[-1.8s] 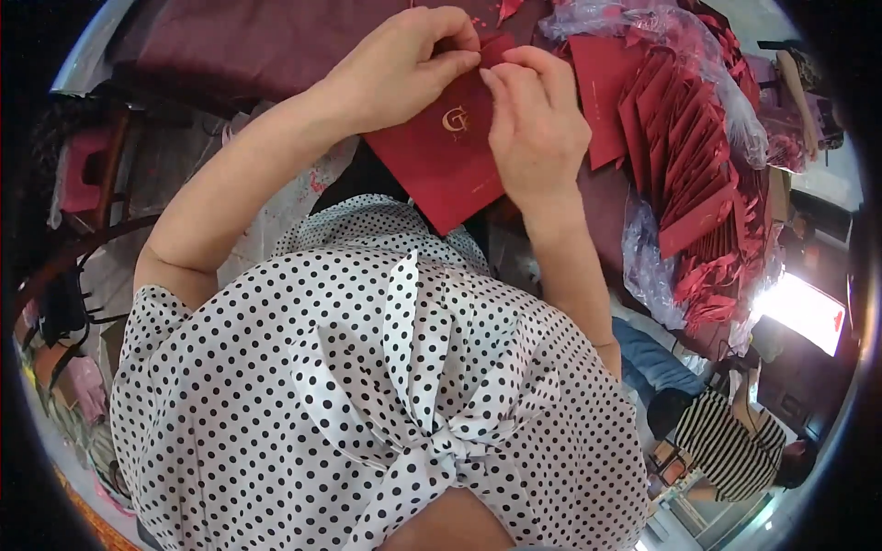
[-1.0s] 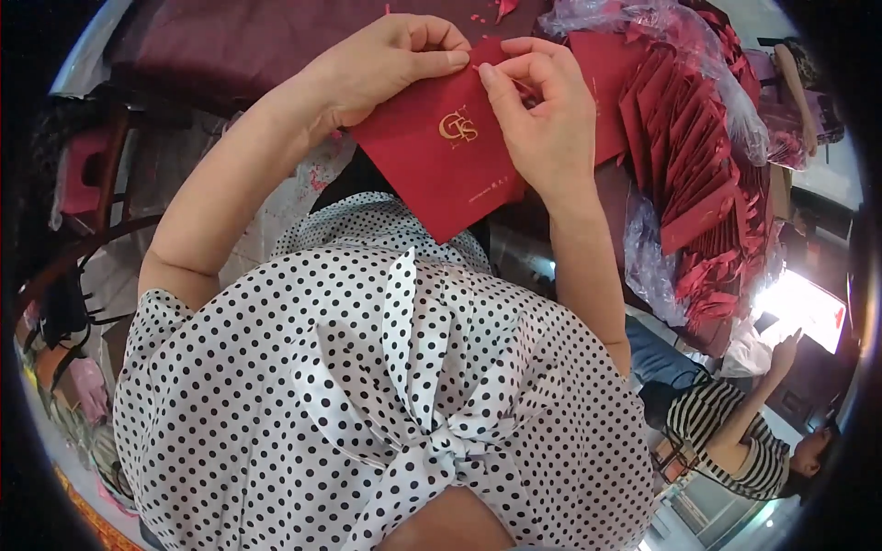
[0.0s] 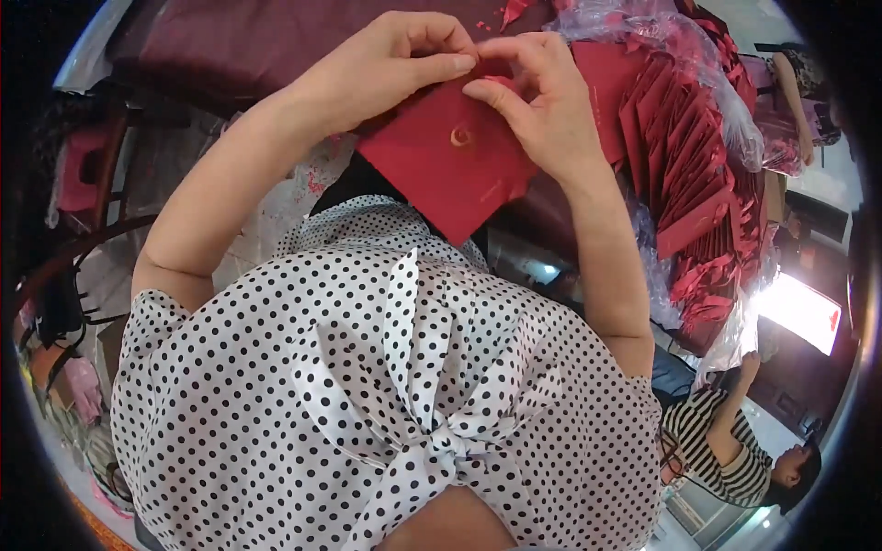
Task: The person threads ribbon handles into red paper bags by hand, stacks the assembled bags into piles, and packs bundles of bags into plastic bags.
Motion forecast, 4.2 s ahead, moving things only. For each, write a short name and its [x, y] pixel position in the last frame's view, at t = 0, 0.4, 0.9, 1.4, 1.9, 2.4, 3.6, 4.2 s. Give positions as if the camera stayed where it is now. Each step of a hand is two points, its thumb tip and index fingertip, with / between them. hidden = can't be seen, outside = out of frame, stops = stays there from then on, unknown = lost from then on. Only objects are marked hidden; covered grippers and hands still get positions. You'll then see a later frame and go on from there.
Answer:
red paper bag with gold logo: [452, 152] [446, 168] [393, 137] [399, 155] [426, 175] [435, 179] [451, 197] [445, 194]
red satin ribbon handle: [503, 84] [497, 103] [521, 174] [522, 201] [534, 264] [609, 176] [526, 158] [500, 188]
left hand: [470, 57]/[467, 64] [454, 85]/[463, 73] [370, 10]/[370, 1] [406, 85]/[401, 61] [420, 111]/[415, 92] [432, 113]/[420, 97] [466, 183]/[450, 166] [431, 131]/[420, 111]
right hand: [471, 81]/[497, 56] [478, 105]/[493, 72] [492, 94]/[499, 86] [569, 252]/[566, 232] [566, 408]/[511, 327] [683, 223]/[674, 201] [470, 211]/[472, 179] [495, 120]/[493, 116]

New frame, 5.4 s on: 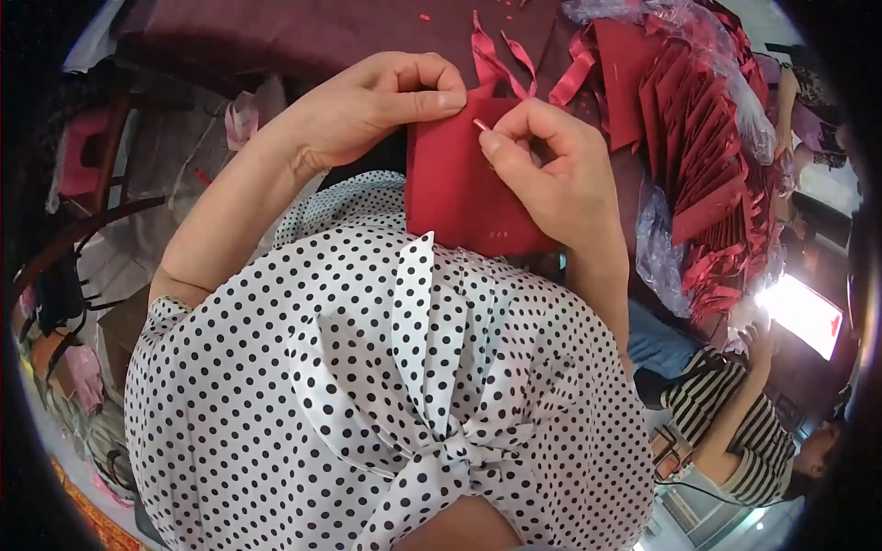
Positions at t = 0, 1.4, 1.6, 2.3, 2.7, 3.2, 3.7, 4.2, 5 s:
red paper bag with gold logo: [466, 179] [426, 183] [439, 177] [427, 174] [471, 120] [727, 206] [685, 164] [693, 121] [685, 82]
red satin ribbon handle: [485, 128] [454, 141] [458, 74] [407, 118] [481, 38] [770, 203] [719, 158] [734, 123] [721, 73]
stack of red paper bags: [682, 131] [682, 131] [682, 131] [682, 131] [682, 131] [682, 131] [682, 131] [673, 87] [652, 65]
left hand: [461, 105]/[454, 111] [418, 139]/[412, 132] [452, 40]/[451, 23] [509, 86]/[471, 91] outside [699, 101]/[696, 70] [676, 165]/[678, 94] [700, 76]/[670, 15] [674, 34]/[610, 17]
right hand: [485, 139]/[505, 149] [445, 157]/[465, 131] [461, 192]/[491, 168] [466, 186]/[485, 172] [519, 111]/[545, 108] [710, 202]/[717, 199] [699, 186]/[699, 193] [721, 139]/[714, 151] [703, 109]/[678, 120]

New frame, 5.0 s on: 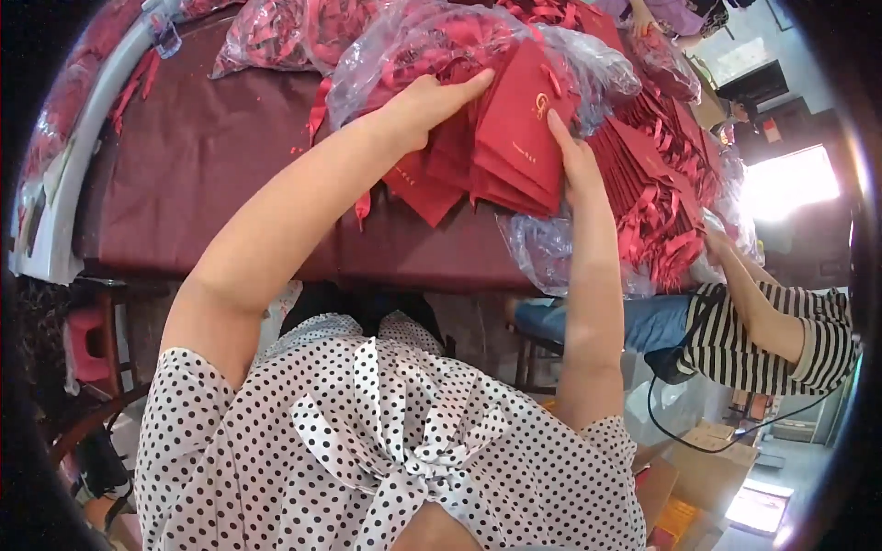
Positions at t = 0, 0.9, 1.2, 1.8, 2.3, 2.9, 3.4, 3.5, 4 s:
red paper bag with gold logo: [528, 113] [520, 115] [461, 136] [497, 92] [328, 48] [307, 174] [329, 202] [319, 179] [308, 198]
red satin ribbon handle: [551, 79] [508, 88] [490, 93] hidden hidden hidden hidden hidden hidden
stack of red paper bags: [475, 138] [478, 154] [448, 163] [490, 122] [336, 47] [288, 134] [307, 151] [302, 125] [293, 148]
left hand: [485, 88]/[443, 103] [532, 50]/[543, 52] [447, 116]/[450, 98] [489, 83]/[472, 32] outside [251, 215]/[190, 75] [273, 222]/[218, 93] [279, 219]/[220, 96] [273, 223]/[207, 97]
right hand: [556, 123]/[550, 143] [596, 97]/[564, 90] [510, 135]/[511, 131] [553, 112]/[569, 87] outside [368, 162]/[383, 63] [375, 193]/[369, 101] [368, 197]/[364, 115] [363, 198]/[364, 95]

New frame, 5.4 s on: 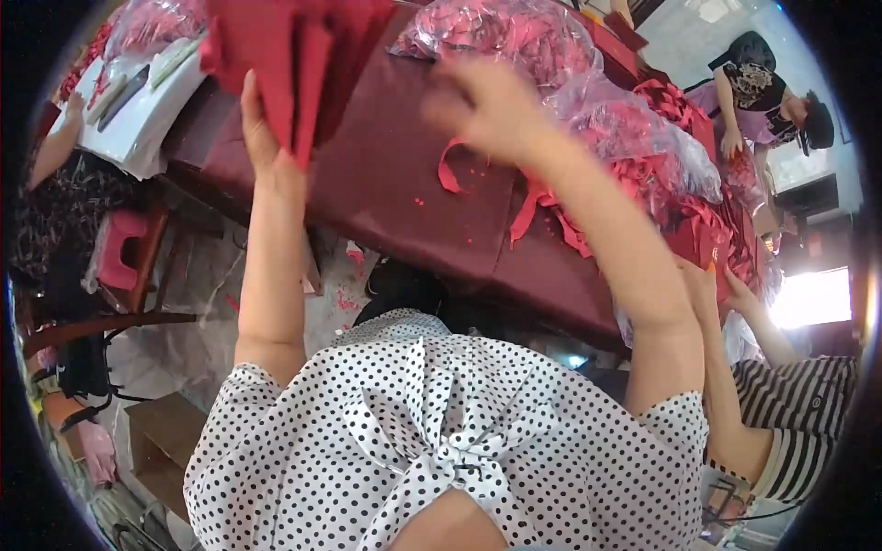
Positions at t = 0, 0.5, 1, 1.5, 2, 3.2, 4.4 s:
red paper bag with gold logo: hidden [367, 112] [406, 93] [336, 139] [403, 182] [410, 165] [412, 181]
stack of red paper bags: [303, 62] [387, 96] [417, 73] [352, 85] [421, 144] [397, 128] [396, 132]
left hand: [274, 67]/[302, 51] [319, 116]/[349, 100] [369, 109]/[384, 82] [351, 80]/[328, 35] [423, 171]/[427, 85] [337, 94]/[377, 75] [335, 71]/[383, 77]
right hand: [453, 41]/[451, 35] [472, 94]/[487, 44] [438, 97]/[444, 70] [455, 170]/[452, 155] [552, 79]/[538, 53] [444, 161]/[449, 89] [415, 165]/[428, 60]

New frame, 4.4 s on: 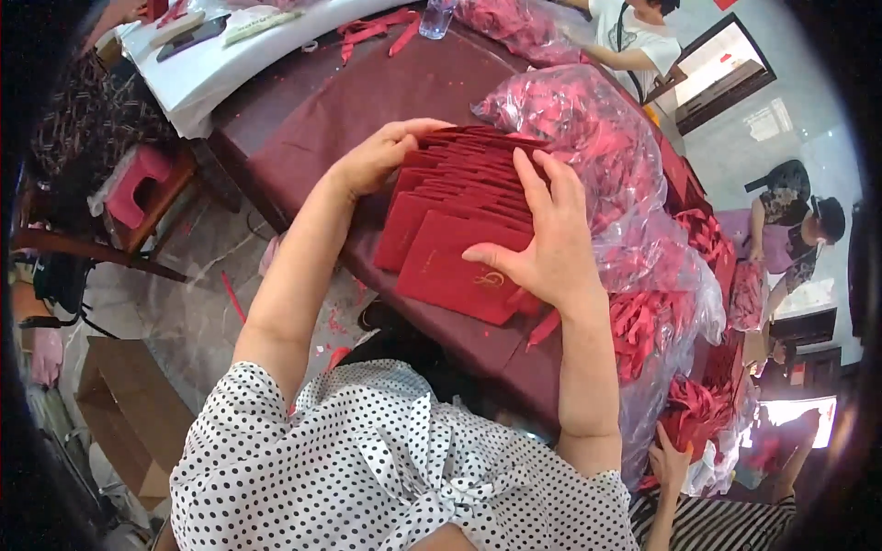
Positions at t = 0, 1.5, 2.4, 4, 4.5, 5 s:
red paper bag with gold logo: [462, 269] [458, 273] [456, 279] [450, 234] [449, 254] [453, 257]
stack of red paper bags: [462, 214] [466, 204] [464, 205] [447, 181] [452, 170] [459, 169]
left hand: [422, 124]/[461, 142] [449, 160]/[463, 146] [447, 125]/[444, 66] [422, 113]/[459, 109] [426, 117]/[442, 123] [422, 141]/[413, 136]
right hand: [471, 255]/[522, 155] [469, 256]/[502, 168] [468, 261]/[512, 171] [473, 229]/[495, 132] [479, 253]/[488, 182] [479, 251]/[505, 206]

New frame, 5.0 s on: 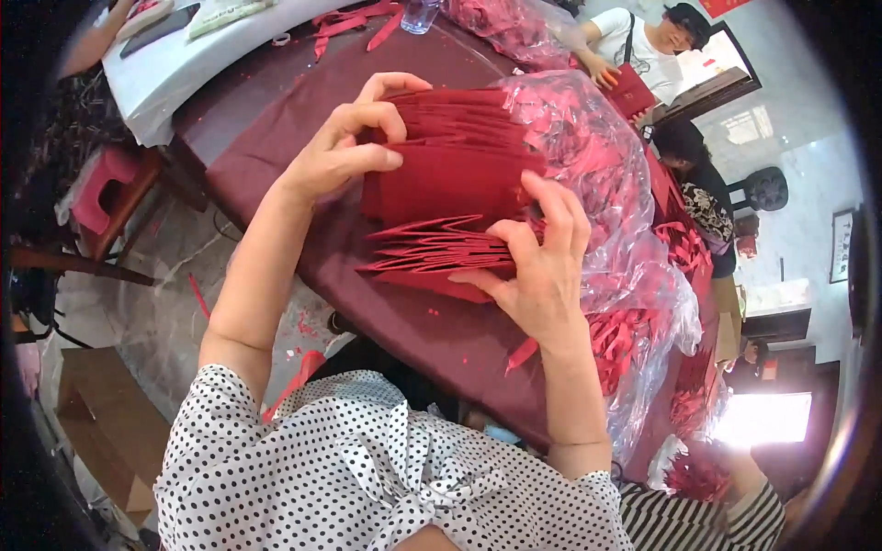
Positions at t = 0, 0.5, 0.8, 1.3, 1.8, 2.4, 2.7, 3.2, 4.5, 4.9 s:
red paper bag with gold logo: [438, 282] [436, 256] [443, 249] [443, 250] [430, 236] [408, 242] [410, 273] [431, 248] hidden [438, 255]
stack of red paper bags: [448, 186] [449, 186] [448, 190] [444, 187] [441, 187] [432, 189] [441, 195] [459, 178] [452, 251] [462, 194]
left hand: [407, 152]/[397, 145] [420, 181]/[422, 148] [441, 178]/[447, 142] [413, 139]/[436, 143] [392, 141]/[442, 151] [417, 154]/[442, 145] [428, 146]/[444, 142] [436, 215]/[449, 124] [415, 244]/[435, 179] [431, 218]/[447, 166]
right hand: [466, 275]/[498, 230] [478, 244]/[514, 208] [478, 233]/[511, 188] [474, 239]/[506, 159] [464, 242]/[486, 182] [448, 244]/[463, 185] [439, 238]/[464, 197] [459, 206]/[475, 169] [501, 220]/[510, 191] [487, 231]/[497, 183]

